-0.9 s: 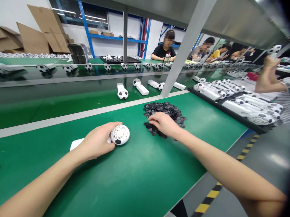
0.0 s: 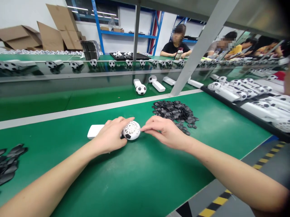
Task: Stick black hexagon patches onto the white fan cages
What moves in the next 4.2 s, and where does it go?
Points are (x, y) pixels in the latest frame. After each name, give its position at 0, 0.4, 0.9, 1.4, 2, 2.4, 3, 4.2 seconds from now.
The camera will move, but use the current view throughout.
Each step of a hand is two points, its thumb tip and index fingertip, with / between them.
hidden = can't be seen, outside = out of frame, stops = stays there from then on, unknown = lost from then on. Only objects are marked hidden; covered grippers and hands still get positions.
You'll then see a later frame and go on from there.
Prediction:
black hexagon patch: (142, 131) (136, 134) (137, 136) (126, 141) (126, 141) (126, 140) hidden hidden
black hexagon patch: hidden hidden hidden (147, 121) (144, 133) (135, 139) (136, 137) (135, 140)
left hand: (127, 137)/(135, 118) (140, 138)/(136, 123) (139, 143)/(134, 122) (134, 147)/(141, 126) (131, 146)/(140, 126) (140, 147)/(141, 126) (140, 140)/(140, 129) (137, 143)/(140, 125)
right hand: (147, 131)/(141, 133) (139, 133)/(138, 131) (152, 112)/(152, 111) (149, 121)/(145, 121) (146, 132)/(144, 134) (136, 141)/(139, 140) (135, 137)/(140, 134) (139, 122)/(142, 123)

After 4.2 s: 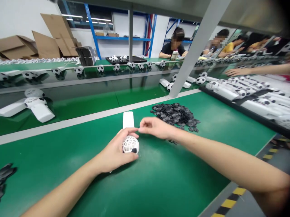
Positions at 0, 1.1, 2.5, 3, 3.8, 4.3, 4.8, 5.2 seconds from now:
white soccer-ball handheld fan: (130, 138) (118, 139) (112, 135) (123, 96) stops
white soccer-ball handheld fan: (24, 102) (24, 102) (24, 102) (24, 102) (75, 100) (102, 139) (110, 145) (105, 146)
black hexagon patch: (134, 151) (114, 145) hidden hidden hidden hidden hidden hidden
black hexagon patch: hidden (128, 141) (120, 140) hidden hidden hidden hidden hidden
black hexagon patch: hidden hidden hidden hidden hidden (154, 114) (132, 137) (122, 144)
left hand: (137, 154)/(139, 133) (117, 152)/(125, 133) (122, 144)/(125, 135) (94, 91)/(88, 87) (70, 111)/(68, 114) (106, 150)/(101, 128) (128, 146)/(121, 127) (126, 146)/(123, 125)
right hand: (138, 130)/(141, 130) (130, 142)/(129, 144) (120, 142)/(124, 139) unknown

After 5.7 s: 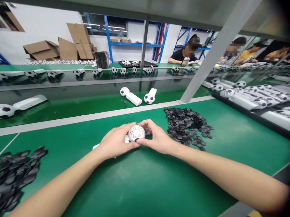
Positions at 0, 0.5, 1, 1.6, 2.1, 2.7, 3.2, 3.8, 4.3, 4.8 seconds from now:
white soccer-ball handheld fan: (133, 135) (142, 134) (139, 136) (137, 136) (133, 136) (135, 136) (143, 135) (142, 137) (138, 137) (139, 136)
black hexagon patch: hidden hidden hidden (158, 131) (141, 141) (142, 140) (137, 145) (130, 146) (129, 146) hidden
black hexagon patch: hidden hidden hidden hidden hidden hidden hidden (159, 129) (140, 147) (140, 146)
left hand: (139, 143)/(137, 124) (141, 140)/(139, 126) (131, 141)/(137, 125) (125, 139)/(137, 126) (145, 145)/(139, 129) (144, 142)/(140, 131) (140, 146)/(141, 129) (134, 152)/(146, 135) (139, 154)/(146, 135) (140, 150)/(146, 134)
right hand: (138, 142)/(139, 127) (137, 143)/(138, 127) (166, 109)/(164, 110) (160, 131)/(158, 132) (143, 141)/(145, 142) (143, 142)/(139, 130) (170, 119)/(169, 121) (160, 130)/(156, 130) (145, 147)/(146, 149) (142, 147)/(147, 147)

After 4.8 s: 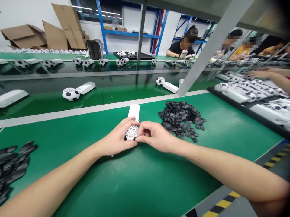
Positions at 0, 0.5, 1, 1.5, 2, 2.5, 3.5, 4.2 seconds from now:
white soccer-ball handheld fan: (132, 128) (127, 126) (131, 128) (130, 129) (131, 129) (131, 129) (131, 129) (99, 97)
black hexagon patch: hidden hidden hidden hidden (158, 112) (139, 131) (131, 133) hidden
left hand: (135, 142)/(141, 127) (134, 141)/(139, 122) (134, 142)/(139, 120) (139, 144)/(141, 129) (129, 143)/(135, 126) (125, 140)/(134, 124) (131, 136)/(133, 127) (99, 90)/(96, 89)
right hand: (137, 139)/(141, 140) (134, 141)/(141, 137) (135, 141)/(141, 135) (158, 112)/(157, 113) (160, 113)/(157, 113) (142, 133)/(137, 133) (131, 134)/(133, 129) (134, 130)/(135, 128)

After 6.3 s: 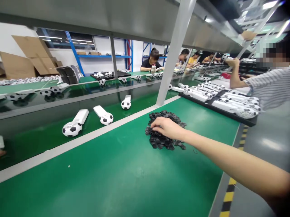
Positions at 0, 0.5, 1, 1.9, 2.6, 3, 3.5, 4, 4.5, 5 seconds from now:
white soccer-ball handheld fan: hidden (81, 166) (122, 158) (126, 159) (127, 159) (125, 156) (118, 157) (120, 156) stops
black hexagon patch: hidden hidden (136, 159) (129, 166) (129, 163) (130, 162) (118, 165) (118, 163) (118, 163) hidden
black hexagon patch: hidden hidden hidden hidden hidden hidden hidden (138, 151) (129, 162) (128, 164)
right hand: (154, 129)/(151, 129) (148, 133)/(145, 134) (139, 158)/(138, 160) (132, 164)/(127, 150) (131, 165)/(124, 148) (132, 161)/(124, 147) (149, 132)/(149, 134) (140, 153)/(137, 153) (131, 163)/(134, 159) (145, 129)/(146, 130)

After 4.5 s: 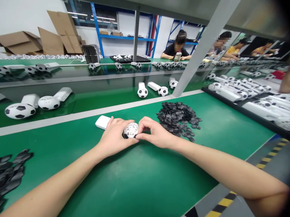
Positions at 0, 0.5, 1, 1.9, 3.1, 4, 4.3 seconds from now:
black hexagon patch: (135, 136) (134, 138) (126, 139) (124, 139) hidden hidden hidden
black hexagon patch: hidden hidden (147, 123) (133, 137) (132, 138) (115, 135) (116, 135)
black hexagon patch: hidden hidden hidden hidden hidden (145, 121) (127, 133)
left hand: (138, 140)/(134, 124) (137, 142)/(134, 123) (125, 144)/(137, 125) (135, 140)/(138, 129) (133, 140)/(137, 127) (119, 140)/(129, 124) (127, 141)/(129, 125)
right hand: (137, 138)/(140, 136) (155, 115)/(156, 116) (150, 122)/(146, 122) (134, 136)/(137, 135) (145, 118)/(146, 118) (147, 120)/(144, 121) (130, 133)/(129, 136)

